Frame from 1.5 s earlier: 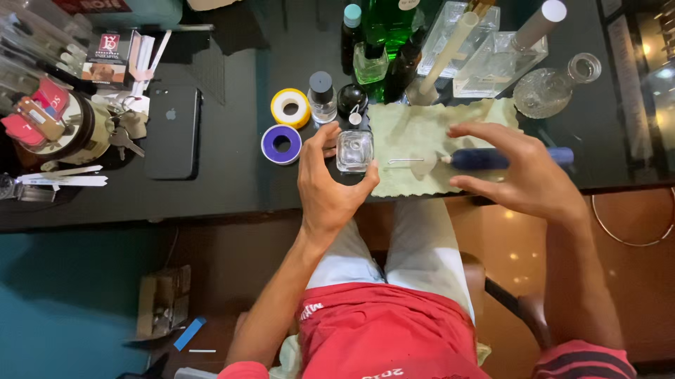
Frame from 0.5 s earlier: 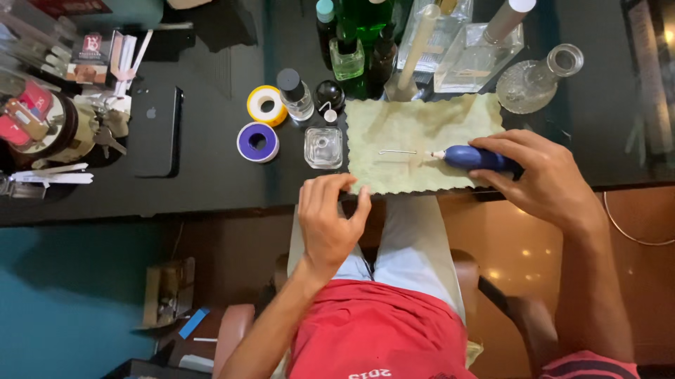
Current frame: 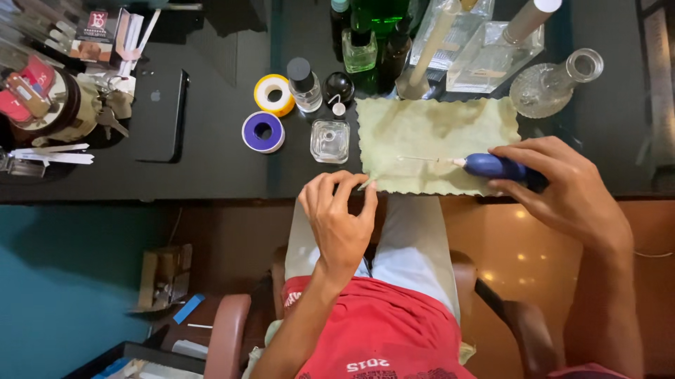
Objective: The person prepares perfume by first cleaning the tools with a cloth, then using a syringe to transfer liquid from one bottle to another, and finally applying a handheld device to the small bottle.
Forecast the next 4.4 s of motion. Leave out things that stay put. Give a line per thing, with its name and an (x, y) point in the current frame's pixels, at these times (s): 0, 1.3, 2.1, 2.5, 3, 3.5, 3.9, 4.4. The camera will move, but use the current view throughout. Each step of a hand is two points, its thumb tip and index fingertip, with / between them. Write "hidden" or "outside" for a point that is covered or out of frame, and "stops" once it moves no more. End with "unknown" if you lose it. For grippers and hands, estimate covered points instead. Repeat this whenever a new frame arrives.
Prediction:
blue handheld mixer: (513, 169) (492, 184) (518, 174) (516, 179) (513, 192) (499, 188) (488, 191) (474, 195)
left hand: (371, 183)/(365, 182) (401, 178)/(379, 159) (405, 152)/(406, 123) (374, 201)/(365, 190) (382, 192)/(381, 199) (381, 203)/(373, 212) (379, 187)/(378, 174) (385, 180)/(386, 180)
right hand: (495, 188)/(495, 150) (472, 201)/(464, 162) (502, 194)/(485, 160) (501, 200)/(492, 163) (499, 212)/(489, 178) (484, 207)/(477, 168) (469, 208)/(464, 170) (454, 211)/(435, 168)

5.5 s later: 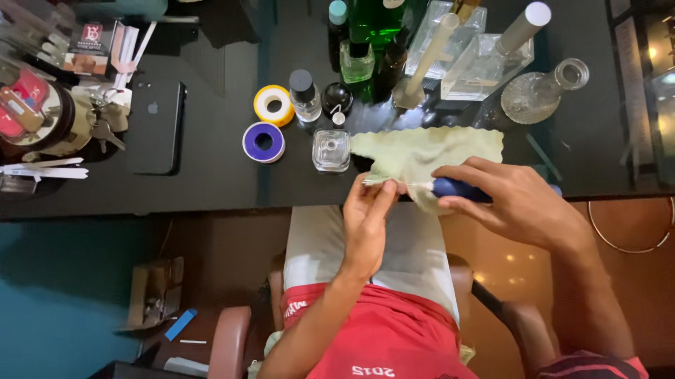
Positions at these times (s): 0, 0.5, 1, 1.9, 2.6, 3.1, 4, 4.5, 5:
pale green cloth: (427, 158) (412, 173) (410, 175) (402, 175) (402, 175) (407, 176) (410, 176) (407, 177) (430, 149)
blue handheld mixer: (480, 192) (483, 192) (486, 193) (485, 192) (483, 188) (504, 192) (484, 191) (483, 177) (514, 157)
left hand: (390, 185)/(389, 180) (387, 174)/(391, 182) (388, 170)/(399, 152) (391, 165)/(393, 151) (388, 166)/(390, 151) (372, 188)/(382, 171) (395, 175)/(395, 164) (381, 198)/(377, 188) (393, 195)/(361, 155)
right hand: (444, 208)/(436, 173) (449, 198)/(434, 174) (435, 189)/(431, 174) (436, 183)/(440, 173) (438, 181)/(438, 170) (456, 193)/(462, 170) (453, 201)/(458, 167) (445, 185)/(455, 144) (479, 170)/(498, 130)

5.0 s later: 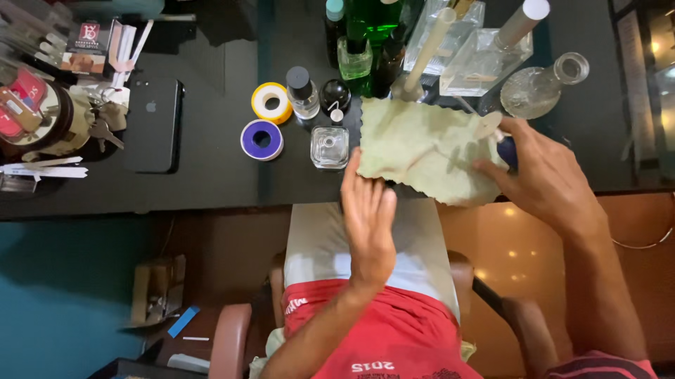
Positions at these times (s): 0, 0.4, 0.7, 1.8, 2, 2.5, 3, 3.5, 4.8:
blue handheld mixer: (512, 155) (511, 141) (513, 144) (489, 147) (494, 148) (502, 109) stops
small square clear glass bottle: (330, 147) (330, 147) (330, 147) (336, 146) (367, 97) stops
left hand: (390, 193)/(358, 154) (400, 174)/(416, 141) (414, 181)/(388, 131) (361, 157)/(301, 121) (363, 163)/(308, 127) (351, 174)/(364, 202) outside outside outside
right hand: (477, 167)/(497, 127) (484, 157)/(490, 116) (491, 155)/(454, 135) (451, 166)/(430, 134) (446, 168)/(430, 129) (470, 166)/(476, 199) outside outside outside

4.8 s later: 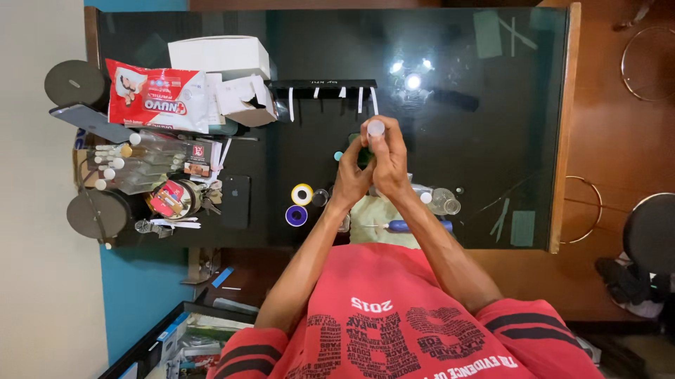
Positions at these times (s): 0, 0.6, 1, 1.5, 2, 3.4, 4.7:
clear plastic syringe: (374, 133) (378, 119) (383, 104) (380, 94) (381, 93) (383, 98) (384, 98)
left hand: (377, 153)/(376, 145) (383, 143)/(381, 127) (383, 138)/(381, 122) (386, 124)/(387, 109) (384, 129)/(385, 110) (386, 135)/(384, 114) (385, 136)/(384, 119)
right hand: (376, 133)/(364, 124) (379, 119)/(362, 115) (385, 101)/(371, 102) (381, 93)/(365, 85) (383, 90)/(368, 91) (381, 96)/(369, 98) (380, 96)/(370, 102)

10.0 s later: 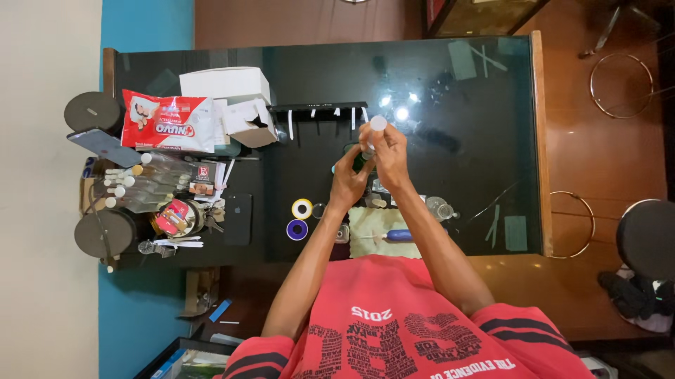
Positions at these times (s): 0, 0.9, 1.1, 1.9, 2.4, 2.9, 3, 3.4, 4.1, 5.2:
clear plastic syringe: (374, 132) (376, 134) (374, 134) (379, 140) (377, 139) (374, 132) (375, 130) (372, 130) (372, 128) (399, 143)
left hand: (374, 158)/(373, 144) (374, 157)/(371, 141) (376, 157)/(372, 140) (371, 159)/(364, 139) (372, 160)/(363, 138) (371, 159)/(362, 139) (371, 159)/(363, 139) (371, 161)/(362, 140) (372, 163)/(363, 142) (374, 180)/(370, 161)
right hand: (377, 126)/(359, 141) (367, 137)/(360, 140) (363, 144)/(355, 131) (396, 124)/(370, 146) (393, 124)/(371, 143) (378, 122)/(363, 109) (380, 119)/(362, 116) (377, 117)/(360, 125) (377, 115)/(360, 128) (401, 132)/(399, 118)

